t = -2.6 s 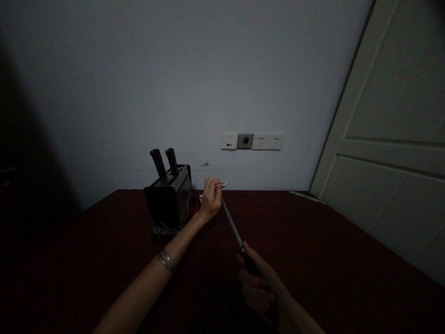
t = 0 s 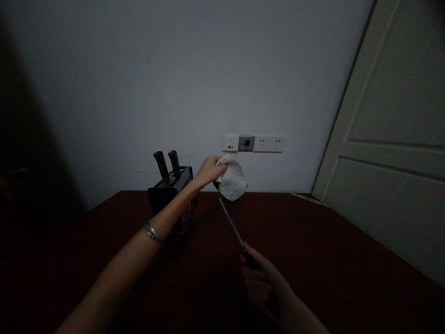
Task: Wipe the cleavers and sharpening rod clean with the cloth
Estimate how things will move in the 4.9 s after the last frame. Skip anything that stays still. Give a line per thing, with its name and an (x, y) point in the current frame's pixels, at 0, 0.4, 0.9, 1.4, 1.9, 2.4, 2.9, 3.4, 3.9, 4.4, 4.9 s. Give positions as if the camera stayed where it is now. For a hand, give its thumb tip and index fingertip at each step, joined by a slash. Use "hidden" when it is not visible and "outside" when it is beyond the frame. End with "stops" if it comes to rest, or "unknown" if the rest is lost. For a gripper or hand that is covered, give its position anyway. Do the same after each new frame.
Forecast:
steel sharpening rod with black handle: (239, 238) (239, 240) (240, 241) (239, 241) (243, 239) (251, 230) (250, 229) (248, 235) (244, 232) (248, 231) (248, 228)
white and black cloth: (232, 179) (226, 204) (230, 221) (226, 216) (231, 215) (257, 237) (256, 238) (236, 207) (218, 179) (224, 208) (223, 225)
left hand: (226, 167)/(228, 169) (224, 190)/(227, 192) (225, 212)/(235, 218) (231, 202)/(227, 210) (235, 201)/(230, 210) (259, 223)/(249, 231) (259, 225)/(248, 229) (242, 193)/(233, 199) (215, 171)/(219, 178) (228, 211)/(227, 207) (219, 220)/(223, 221)
right hand: (246, 247)/(246, 262) (246, 247)/(245, 260) (247, 249)/(246, 260) (244, 249)/(244, 265) (249, 245)/(246, 260) (256, 240)/(252, 253) (256, 242)/(252, 254) (255, 245)/(251, 261) (249, 251)/(242, 267) (249, 252)/(245, 267) (249, 247)/(245, 261)

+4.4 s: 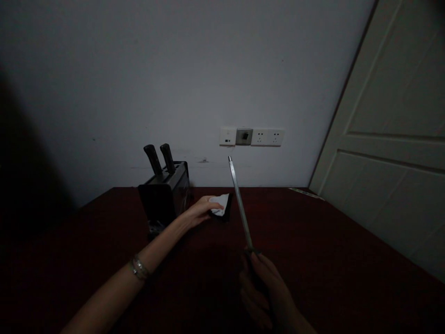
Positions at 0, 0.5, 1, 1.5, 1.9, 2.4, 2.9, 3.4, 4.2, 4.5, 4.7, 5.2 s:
white and black cloth: (220, 205) (219, 224) (234, 241) (237, 252) (233, 261) (236, 268) (227, 257) (242, 272) (230, 264) (222, 253) (226, 260) (229, 258)
left hand: (225, 208)/(224, 204) (215, 218)/(220, 219) (225, 232)/(245, 238) (228, 266)/(253, 244) (233, 276)/(246, 239) (233, 284)/(249, 256) (227, 268)/(232, 245) (240, 287)/(247, 265) (231, 273)/(241, 257) (223, 260)/(229, 243) (228, 269)/(234, 251) (232, 266)/(234, 249)
right hand: (248, 254)/(244, 270) (248, 248)/(244, 263) (246, 251)/(241, 262) (247, 261)/(236, 253) (250, 273)/(247, 249) (246, 276)/(244, 249) (247, 272)/(241, 248) (247, 291)/(244, 256) (248, 277)/(243, 254) (244, 270)/(234, 251) (244, 270)/(239, 252) (239, 266)/(234, 253)

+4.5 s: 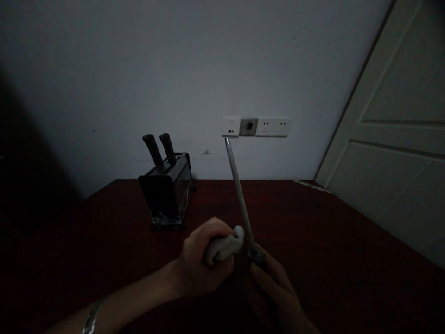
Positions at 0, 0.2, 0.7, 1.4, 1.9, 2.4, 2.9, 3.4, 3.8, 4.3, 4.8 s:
steel sharpening rod with black handle: (247, 222) (242, 223) (245, 226) (244, 226) (241, 229) (245, 224) (236, 225) (229, 222) (230, 225) (231, 224) (247, 224)
white and black cloth: (225, 247) (230, 255) (233, 252) (233, 246) (232, 246) (224, 236) (219, 231) (228, 245) (229, 252) (226, 251) (215, 216)
left hand: (227, 254)/(233, 237) (232, 263)/(239, 246) (236, 261)/(239, 244) (237, 257)/(239, 240) (235, 255)/(238, 239) (225, 241)/(224, 227) (220, 234)/(219, 221) (231, 254)/(234, 242) (230, 259)/(234, 248) (228, 260)/(232, 247) (213, 219)/(210, 209)
right hand: (248, 264)/(238, 243) (248, 264)/(242, 244) (243, 259)/(238, 246) (238, 251)/(235, 254) (238, 249)/(232, 254) (240, 253)/(241, 259) (235, 249)/(245, 251) (236, 253)/(236, 253) (237, 256)/(235, 258) (237, 258)/(239, 262) (247, 250)/(247, 253)

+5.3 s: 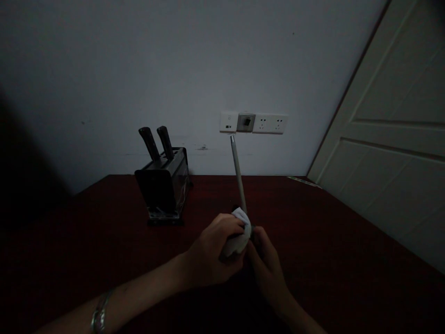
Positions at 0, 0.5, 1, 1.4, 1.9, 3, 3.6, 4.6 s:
steel sharpening rod with black handle: (245, 212) (242, 213) (242, 215) (237, 213) (231, 218) (238, 215) (249, 216) (243, 214)
white and black cloth: (238, 235) (238, 241) (224, 224) (232, 241) (228, 243) (232, 242) (222, 226) (224, 229)
left hand: (240, 252)/(248, 235) (239, 248)/(247, 240) (223, 233)/(226, 218) (234, 251)/(243, 237) (231, 248)/(236, 243) (237, 252)/(238, 244) (221, 226)/(222, 223) (227, 235)/(229, 227)
right hand: (245, 239)/(243, 238) (246, 242)/(247, 245) (246, 239)/(248, 247) (243, 242)/(241, 241) (240, 246)/(240, 249) (245, 243)/(239, 244) (254, 236)/(247, 248) (250, 237)/(242, 251)

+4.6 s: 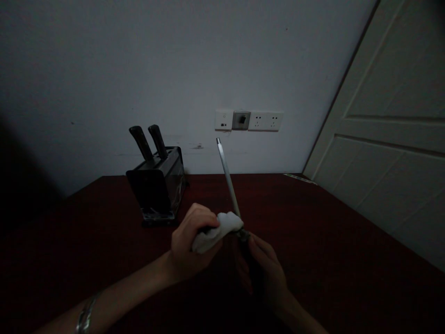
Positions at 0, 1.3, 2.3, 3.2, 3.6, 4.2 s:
steel sharpening rod with black handle: (238, 213) (243, 216) (233, 222) (231, 216) stops
white and black cloth: (218, 231) (212, 223) (203, 218) (223, 242) (214, 231) (229, 246)
left hand: (222, 236)/(223, 228) (214, 229)/(216, 220) (208, 218)/(204, 209) (227, 249)/(231, 233) (217, 236)/(219, 221) (227, 250)/(233, 234)
right hand: (245, 237)/(237, 252) (253, 238)/(239, 251) (236, 254)/(241, 256) (238, 240)/(233, 245) (243, 236)/(236, 251) (241, 236)/(236, 256)

